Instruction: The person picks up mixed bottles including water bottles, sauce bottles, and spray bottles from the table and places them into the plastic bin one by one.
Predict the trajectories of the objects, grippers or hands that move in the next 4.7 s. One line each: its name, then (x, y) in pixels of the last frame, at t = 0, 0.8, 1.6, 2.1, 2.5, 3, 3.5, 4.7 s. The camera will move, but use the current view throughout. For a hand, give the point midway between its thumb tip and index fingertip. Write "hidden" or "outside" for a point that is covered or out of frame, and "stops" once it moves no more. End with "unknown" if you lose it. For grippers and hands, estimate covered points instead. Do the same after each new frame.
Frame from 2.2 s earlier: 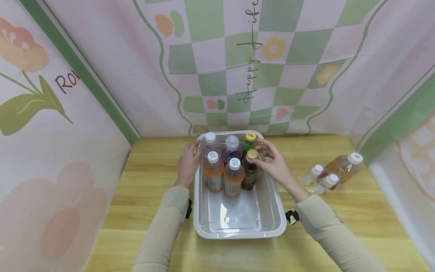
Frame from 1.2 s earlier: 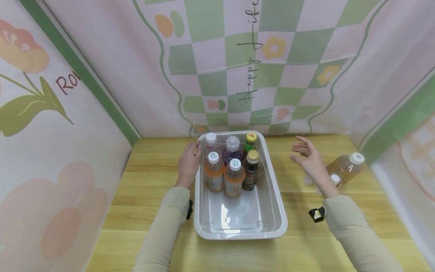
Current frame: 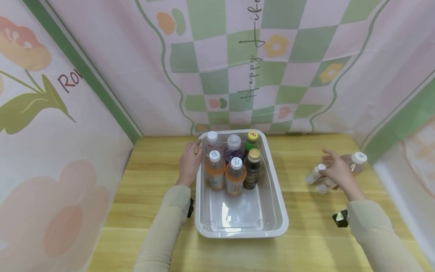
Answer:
small white-capped bottle: (315, 175) (314, 171) (310, 150) (289, 152) (260, 169) (238, 183) (227, 198) (219, 209)
right hand: (331, 160) (329, 156) (332, 128) (305, 129) (269, 145) (239, 166) (229, 187) (223, 200)

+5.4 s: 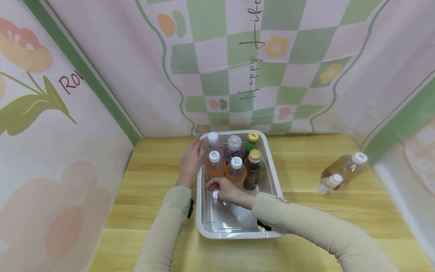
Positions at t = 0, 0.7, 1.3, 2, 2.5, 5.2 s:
right hand: (224, 194) (221, 193) (218, 184) (263, 152) (306, 136) unknown

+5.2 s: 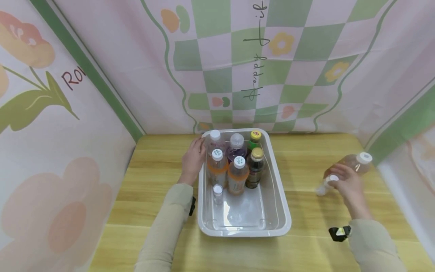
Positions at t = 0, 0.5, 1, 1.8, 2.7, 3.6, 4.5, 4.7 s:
small white-capped bottle: hidden (319, 175) (313, 165) (296, 162) (244, 189) (227, 201) (224, 208) (222, 206)

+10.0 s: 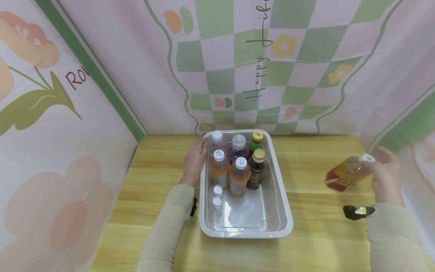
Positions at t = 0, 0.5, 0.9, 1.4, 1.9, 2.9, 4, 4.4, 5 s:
large amber tea bottle: (348, 173) (348, 173) (348, 167) (342, 155) (333, 152) (278, 177) (243, 200) (239, 202) (237, 202)
right hand: (376, 153) (375, 155) (376, 147) (371, 132) (368, 126) (300, 147) (251, 183) (247, 187) (244, 189)

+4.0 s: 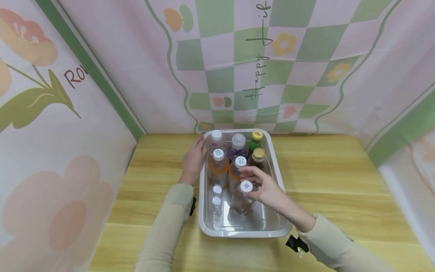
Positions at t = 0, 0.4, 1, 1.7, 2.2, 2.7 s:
right hand: (250, 182) (247, 186) (244, 188) (244, 189) (242, 190) (248, 183)

